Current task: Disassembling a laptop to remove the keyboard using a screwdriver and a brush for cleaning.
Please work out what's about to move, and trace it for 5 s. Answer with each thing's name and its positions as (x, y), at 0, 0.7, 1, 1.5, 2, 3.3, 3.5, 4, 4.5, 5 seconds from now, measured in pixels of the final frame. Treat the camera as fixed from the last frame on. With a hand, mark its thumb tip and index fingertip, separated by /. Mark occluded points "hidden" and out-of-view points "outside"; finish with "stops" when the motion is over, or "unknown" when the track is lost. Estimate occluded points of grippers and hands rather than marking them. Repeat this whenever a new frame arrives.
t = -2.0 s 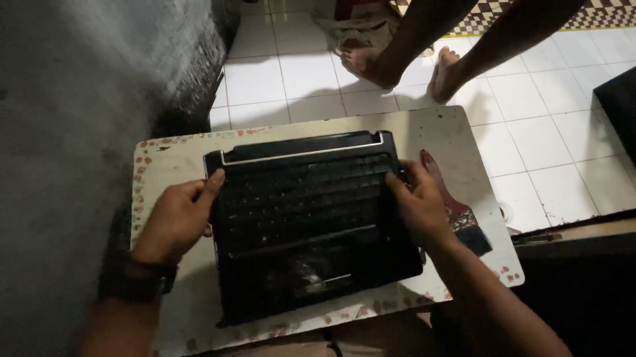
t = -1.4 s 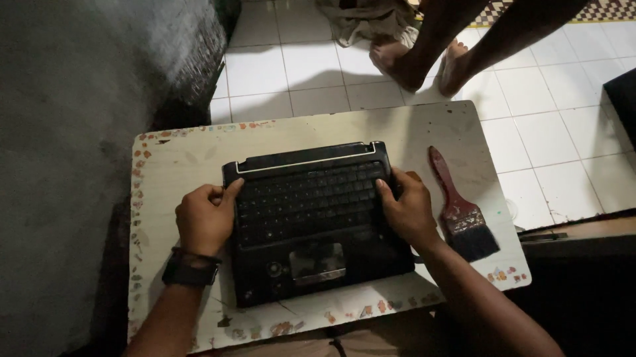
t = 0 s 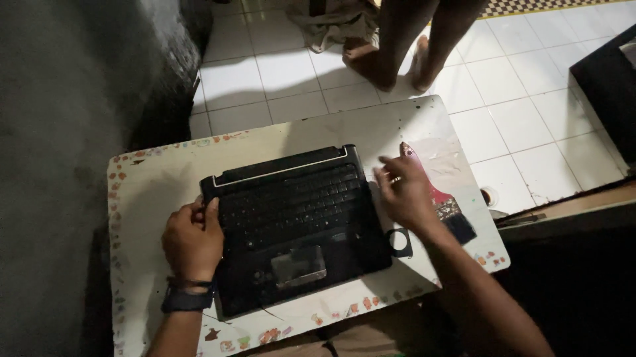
red-handled screwdriver: (408, 185) (411, 174) (390, 152) (310, 153) (286, 151) (278, 141) (277, 140) (265, 150) (249, 154) (269, 143)
left hand: (214, 201)/(202, 210) (263, 207)/(251, 185) (280, 204)/(270, 185) (272, 201)/(273, 183) (269, 202)/(273, 186) (249, 206)/(253, 187) (247, 208)/(253, 191) (248, 200)/(251, 193) (249, 198)/(251, 190) (218, 211)/(225, 193)
right hand: (374, 171)/(377, 164) (405, 183)/(411, 174) (382, 153)/(392, 142) (303, 142)/(305, 144) (279, 147)/(281, 147) (270, 128)/(271, 140) (269, 133)/(272, 140) (255, 146)/(258, 147) (244, 152)/(245, 153) (260, 126)/(261, 136)

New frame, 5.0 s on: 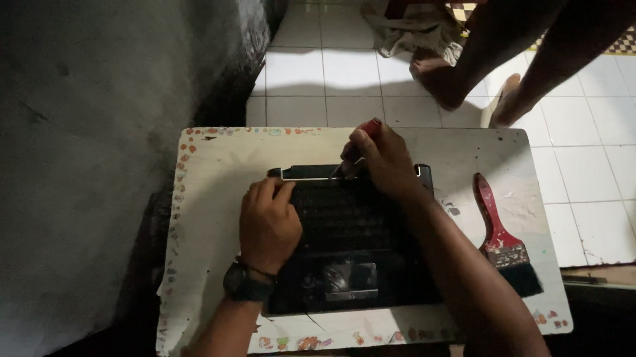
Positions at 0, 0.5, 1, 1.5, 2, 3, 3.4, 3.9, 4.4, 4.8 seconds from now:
red-handled screwdriver: (356, 148) (325, 156) (301, 167) (372, 148) (391, 160) (375, 146) (375, 141) (371, 143) (370, 161) (382, 165)
left hand: (283, 203)/(293, 187) (278, 210)/(281, 192) (280, 210)/(281, 196) (291, 206)/(293, 184) (358, 207)/(348, 181) (344, 198)/(344, 186) (345, 201)/(350, 187) (349, 206)/(355, 191) (349, 206)/(351, 198) (348, 200)/(353, 187)
right hand: (353, 130)/(347, 138) (314, 156)/(312, 152) (296, 171)/(294, 164) (363, 144)/(362, 143) (383, 157)/(380, 155) (366, 141)/(365, 142) (366, 134)/(362, 136) (360, 131)/(361, 138) (360, 166)/(365, 158) (380, 166)/(379, 163)

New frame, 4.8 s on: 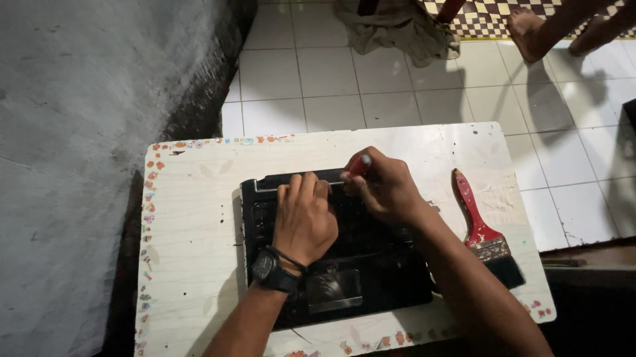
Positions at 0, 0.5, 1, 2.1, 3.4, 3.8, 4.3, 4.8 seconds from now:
red-handled screwdriver: (351, 175) (347, 189) (348, 155) (343, 147) (355, 148) (349, 150) (364, 154) (356, 152)
left hand: (321, 211)/(326, 197) (323, 207)/(327, 199) (323, 207)/(324, 200) (325, 208)/(328, 196) (329, 210)/(332, 198) (344, 210)/(342, 198) (345, 202)/(338, 194) (347, 201)/(338, 198)
right hand: (348, 176)/(348, 173) (351, 196)/(339, 187) (344, 156)/(337, 156) (335, 143)/(335, 150) (348, 142)/(347, 151) (339, 141)/(340, 151) (362, 155)/(355, 155) (347, 151)/(345, 155)

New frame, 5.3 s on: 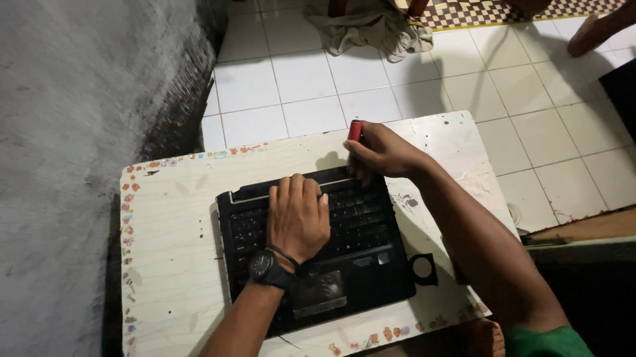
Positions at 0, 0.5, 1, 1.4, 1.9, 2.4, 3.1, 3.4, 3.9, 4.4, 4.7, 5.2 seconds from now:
red-handled screwdriver: (353, 148) (384, 151) (353, 153) (291, 153) (230, 172) (223, 178) (225, 185) (229, 179) (232, 178) (419, 204) (449, 220) (423, 224)
left hand: (326, 198)/(317, 199) (328, 199)/(318, 199) (333, 197)/(317, 198) (333, 200)/(316, 210) (353, 214)/(313, 183) (354, 213)/(316, 191) (353, 214)/(320, 190) (350, 215)/(317, 190) (352, 216)/(314, 191) (350, 219)/(312, 202) (355, 221)/(320, 205) (351, 218)/(320, 196)
right hand: (345, 148)/(342, 153) (372, 146)/(373, 153) (343, 148)/(342, 152) (294, 146)/(297, 149) (253, 166)/(256, 161) (264, 176)/(262, 172) (274, 178)/(262, 186) (275, 173)/(262, 182) (274, 165)/(267, 165) (425, 194)/(417, 179) (449, 217)/(439, 204) (410, 226)/(418, 211)

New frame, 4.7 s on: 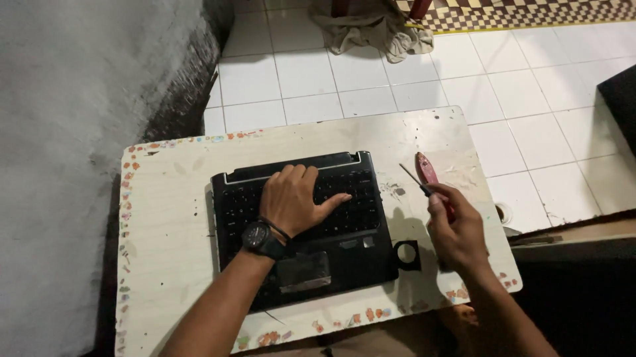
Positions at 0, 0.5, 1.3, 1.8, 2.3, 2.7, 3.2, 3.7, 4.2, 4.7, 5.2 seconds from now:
black laptop keyboard: (300, 208) (298, 203) (297, 203) (305, 204) (305, 206) (294, 204) (290, 203) (290, 202) (279, 196) stops
red-handled screwdriver: (426, 190) (405, 198) (384, 210) stops
red-handled paintbrush: (435, 198) (435, 198) (435, 198) (435, 198) (435, 198) (435, 198) (450, 197) (390, 185) (373, 182) (300, 216) (285, 203)
left hand: (345, 201)/(311, 186) (341, 199)/(312, 177) (326, 183)/(314, 174) (299, 186)/(293, 169) (207, 196)/(220, 191) (205, 210)/(227, 233) (203, 212)/(227, 229) (204, 214)/(229, 230) (209, 209)/(223, 238) (209, 211)/(221, 241) (209, 212)/(222, 245)
right hand: (434, 199)/(426, 188) (399, 211)/(406, 196) (377, 196)/(383, 185) (367, 169)/(360, 168) (383, 165)/(374, 164) (422, 177)/(444, 166) (443, 188)/(457, 182) (418, 155)/(413, 158) (384, 169)/(382, 190) (351, 179)/(349, 186) (319, 211)/(313, 204)

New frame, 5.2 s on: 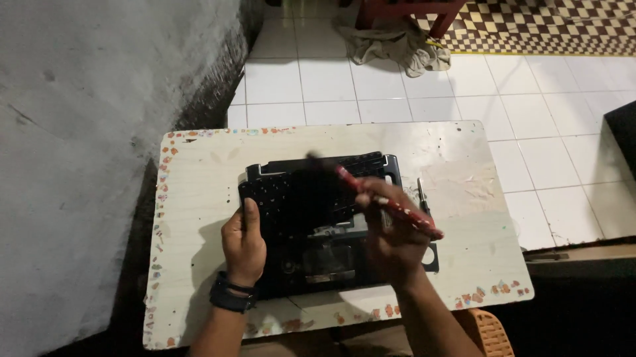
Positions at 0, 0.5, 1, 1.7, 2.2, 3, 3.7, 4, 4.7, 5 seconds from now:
red-handled paintbrush: (358, 188) (301, 232) (313, 203) (303, 227) (399, 189) (367, 219) (433, 207) (349, 234) (427, 196) (314, 232)
left hand: (247, 202)/(257, 234) (228, 209)/(243, 213) (243, 221)/(228, 203) (224, 206)/(274, 206) (242, 213)/(269, 216) (248, 206)/(249, 238) (247, 205)/(250, 236) (245, 206)/(249, 236) (248, 205)/(264, 235) (243, 206)/(261, 230)
right hand: (365, 206)/(361, 198) (311, 241)/(304, 242) (330, 226)/(316, 196) (314, 238)/(302, 232) (400, 188)/(399, 187) (372, 231)/(366, 221) (426, 206)/(424, 207) (349, 250)/(344, 242) (409, 190)/(412, 194) (319, 242)/(320, 232)

